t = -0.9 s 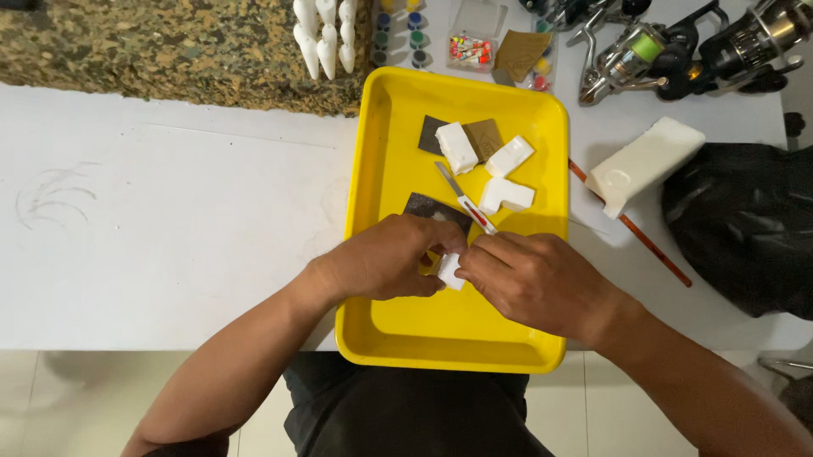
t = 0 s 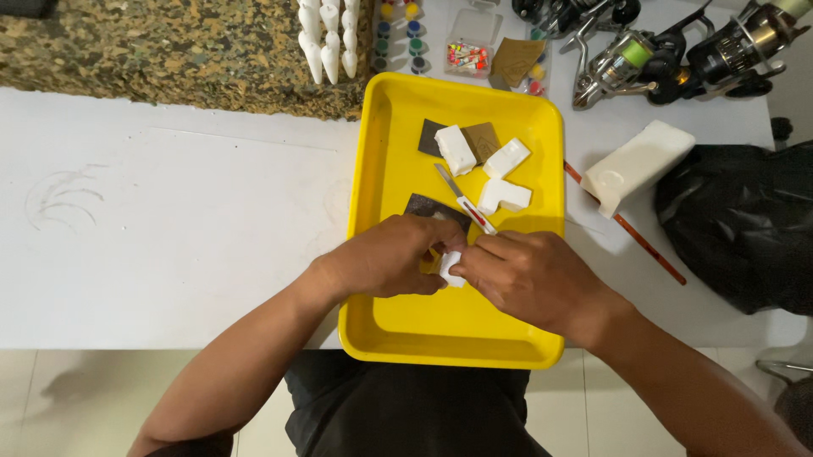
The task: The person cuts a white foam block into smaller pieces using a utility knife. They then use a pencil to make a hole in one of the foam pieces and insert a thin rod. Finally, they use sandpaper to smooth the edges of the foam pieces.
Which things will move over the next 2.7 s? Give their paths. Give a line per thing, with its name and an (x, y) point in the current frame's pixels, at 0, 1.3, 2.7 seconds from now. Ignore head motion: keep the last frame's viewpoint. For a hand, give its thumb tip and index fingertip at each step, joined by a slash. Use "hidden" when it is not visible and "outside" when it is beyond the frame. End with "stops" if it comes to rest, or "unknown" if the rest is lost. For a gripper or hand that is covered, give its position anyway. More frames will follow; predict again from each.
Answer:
white foam block with a seam: (452, 268) (474, 247) (479, 237)
left hand: (439, 286)/(457, 254) (462, 261)/(477, 225) (469, 251)/(482, 212)
right hand: (462, 273)/(470, 266) (522, 247)/(517, 242) (517, 240)/(508, 234)

